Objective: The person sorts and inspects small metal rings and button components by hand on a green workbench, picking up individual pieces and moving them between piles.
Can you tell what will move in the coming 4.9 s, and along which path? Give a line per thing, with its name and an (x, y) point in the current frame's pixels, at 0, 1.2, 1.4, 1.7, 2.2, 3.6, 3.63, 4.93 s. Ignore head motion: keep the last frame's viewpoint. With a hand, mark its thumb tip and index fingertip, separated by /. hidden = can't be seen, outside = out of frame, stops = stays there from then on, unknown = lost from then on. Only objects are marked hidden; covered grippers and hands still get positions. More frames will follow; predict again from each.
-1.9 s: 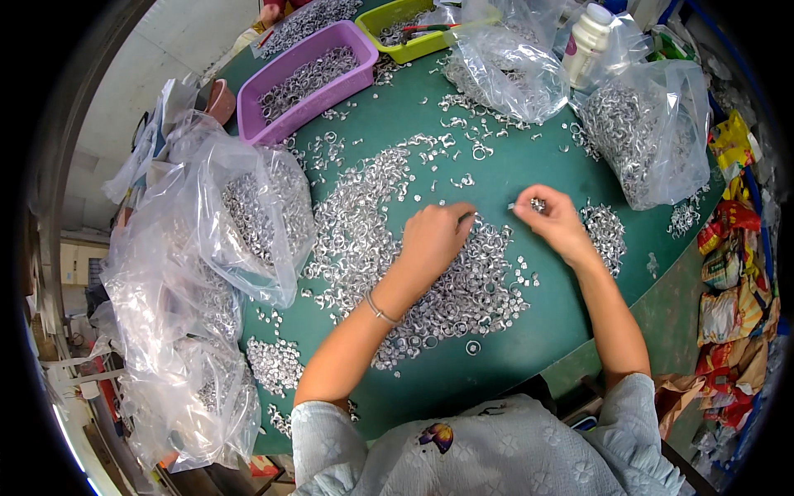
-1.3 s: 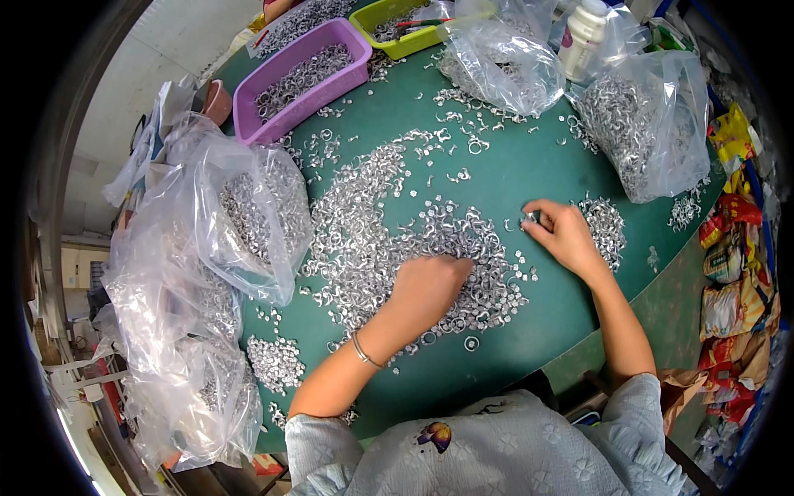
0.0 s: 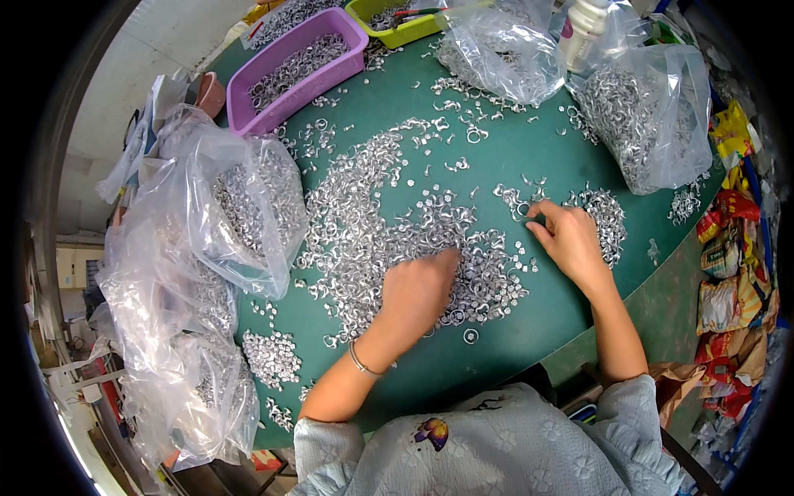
handful of small silver metal pieces: hidden hidden hidden (524, 205) (524, 205) (492, 180) (484, 182) hidden
left hand: (452, 265)/(454, 255) (457, 233)/(456, 227) (456, 232)/(457, 226) (455, 222)/(454, 215) (455, 214)/(455, 205) (434, 192)/(430, 189) (433, 193)/(430, 190) (426, 172)/(422, 169)
right hand: (530, 224)/(533, 215) (501, 216)/(502, 206) (503, 219)/(501, 210) (515, 201)/(501, 199) (509, 193)/(507, 198) (471, 185)/(466, 177) (466, 190)/(463, 179) (466, 154)/(464, 155)

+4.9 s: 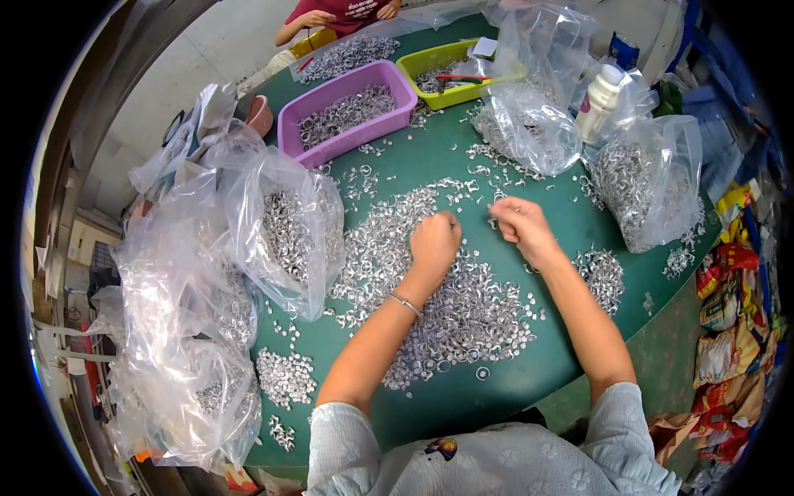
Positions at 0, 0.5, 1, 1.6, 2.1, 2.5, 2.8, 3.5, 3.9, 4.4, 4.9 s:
handful of small silver metal pieces: hidden (520, 238) hidden hidden hidden hidden hidden (521, 222) (529, 228) hidden hidden
handful of small silver metal pieces: hidden (455, 225) hidden hidden hidden (451, 222) (450, 225) (451, 228) (451, 230) (457, 235) (461, 244)
left hand: (455, 227)/(451, 223) (476, 215)/(478, 210) (467, 221)/(466, 213) (486, 233)/(488, 222) (473, 232)/(475, 226) (463, 219)/(463, 214) (462, 220)/(462, 216) (472, 229)/(471, 217) (469, 232)/(467, 224) (470, 238)/(468, 228) (472, 245)/(471, 235)
right hand: (494, 214)/(492, 214) (513, 208)/(500, 216) (491, 223)/(493, 217) (507, 233)/(500, 221) (511, 209)/(509, 198) (524, 183)/(523, 187) (526, 214)/(534, 210) (498, 224)/(503, 222) (523, 210)/(519, 215) (497, 244)/(497, 234) (504, 243)/(500, 234)

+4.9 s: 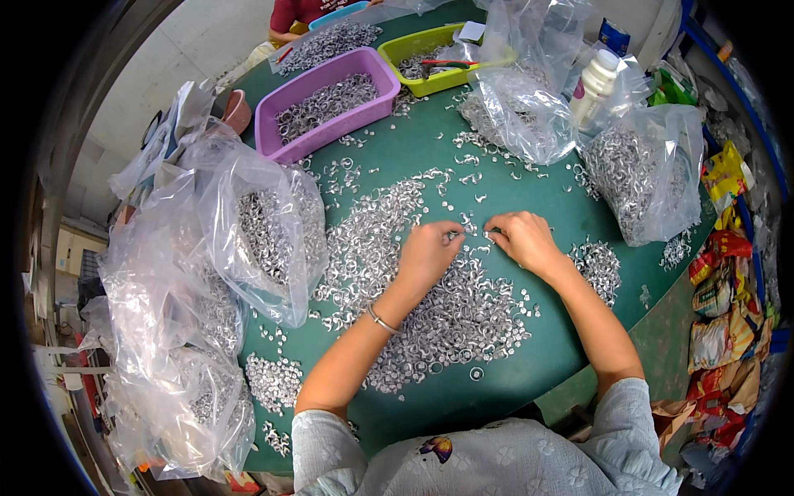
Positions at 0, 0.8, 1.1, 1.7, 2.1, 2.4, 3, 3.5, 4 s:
handful of small silver metal pieces: hidden (535, 226) (560, 239) (598, 260) hidden hidden hidden hidden hidden
handful of small silver metal pieces: (448, 238) (450, 249) (453, 253) (449, 262) (454, 269) (459, 285) (475, 328) (473, 358) (474, 375)
left hand: (459, 240)/(458, 228) (464, 250)/(462, 240) (468, 253)/(466, 242) (466, 262)/(464, 252) (470, 271)/(468, 261) (473, 285)/(471, 275) (495, 322)/(496, 309) (501, 349)/(512, 348) (485, 349)/(501, 344)
right hand: (493, 236)/(488, 227) (519, 207)/(511, 207) (499, 249)/(497, 240) (588, 240)/(586, 245) (586, 262)/(590, 259) (586, 272)/(584, 261) (547, 266)/(548, 265) (515, 261)/(519, 254) (504, 288)/(510, 281)

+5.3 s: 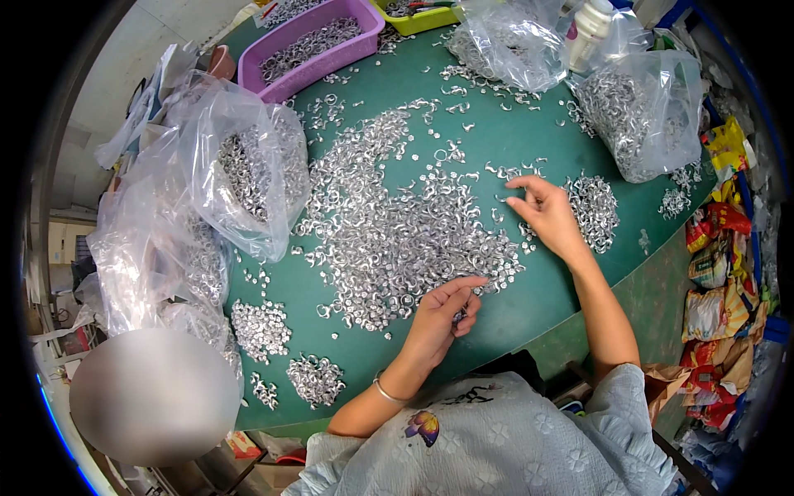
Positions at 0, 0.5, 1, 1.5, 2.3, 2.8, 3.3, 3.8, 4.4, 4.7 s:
handful of small silver metal pieces: (458, 315) (458, 314) (451, 313) hidden hidden hidden (429, 299) hidden hidden hidden
small bunch of curved silver metal pieces: hidden (525, 187) (500, 166) hidden hidden hidden hidden hidden hidden hidden
left hand: (469, 290)/(485, 282) (466, 289)/(483, 280) (459, 287)/(477, 278) (455, 281)/(472, 272) (455, 283)/(472, 274) (436, 267)/(455, 259) (433, 265)/(449, 256) (409, 192)/(402, 185) (403, 199)/(397, 193) (400, 210)/(395, 205)
right hand: (511, 200)/(512, 196) (504, 169)/(500, 172) (494, 159)/(482, 152) (467, 167)/(471, 154) (463, 149)/(461, 139) (466, 183)/(463, 174) (459, 176)/(456, 168) (456, 186)/(454, 178) (429, 192)/(438, 179) (430, 186)/(438, 177)

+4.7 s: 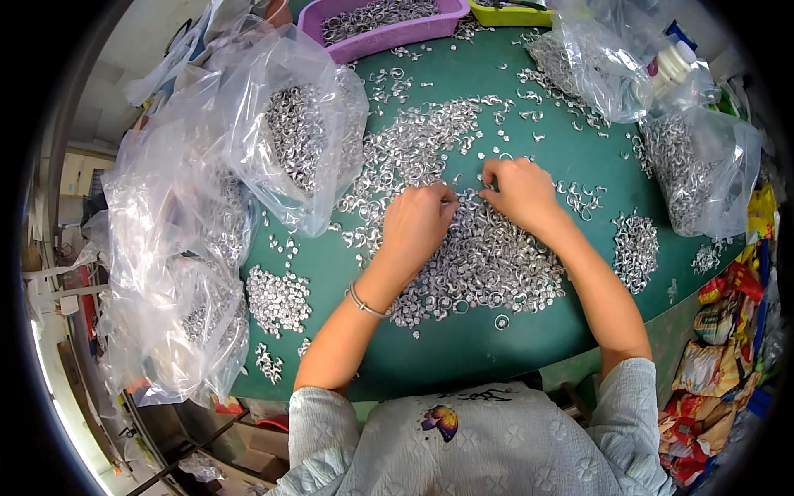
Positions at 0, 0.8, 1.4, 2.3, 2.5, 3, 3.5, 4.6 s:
left hand: (452, 206)/(447, 200) (491, 249)/(488, 238) (450, 231)/(451, 220) (462, 244)/(462, 232) (443, 246)/(445, 236) (455, 253)/(455, 242) (499, 230)/(501, 215) (500, 202)/(509, 214)
right hand: (486, 188)/(495, 180) (518, 233)/(516, 219) (536, 222)/(538, 212) (516, 218)/(520, 214) (530, 219)/(532, 217) (515, 239)/(513, 228) (542, 222)/(542, 211) (547, 212)/(551, 201)

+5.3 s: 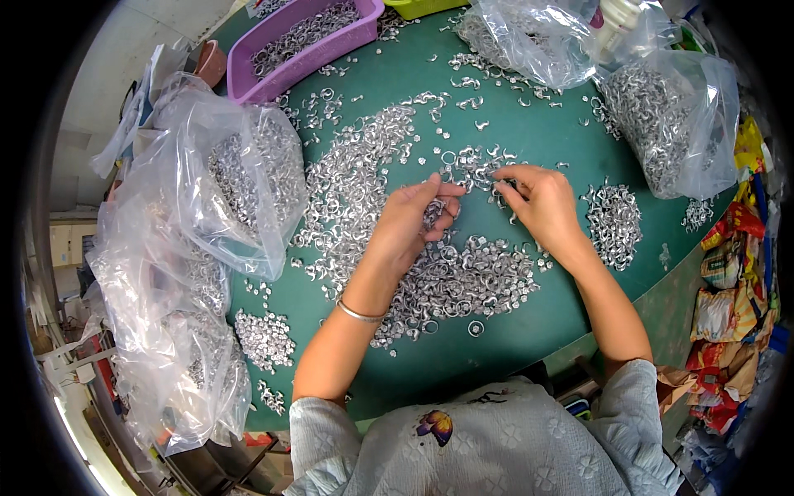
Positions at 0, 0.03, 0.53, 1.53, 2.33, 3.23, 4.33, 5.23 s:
handful of small silver metal pieces: (434, 212) (435, 212) hidden hidden hidden (454, 273) (423, 290) (437, 268)
small bunch of curved silver metal pieces: hidden hidden (527, 169) hidden hidden (525, 241) hidden (557, 216)
left hand: (445, 182)/(462, 190) (445, 182)/(462, 190) (438, 195)/(455, 194) (439, 195)/(439, 182) (438, 197)/(439, 193) (460, 235)/(484, 244) (436, 254)/(454, 246) (419, 237)/(448, 225)
right hand: (500, 189)/(499, 178) (497, 188)/(495, 176) (512, 170)/(509, 174) (491, 198)/(494, 192) (481, 195)/(484, 182) (516, 215)/(508, 237) (513, 211)/(518, 212) (575, 192)/(547, 183)

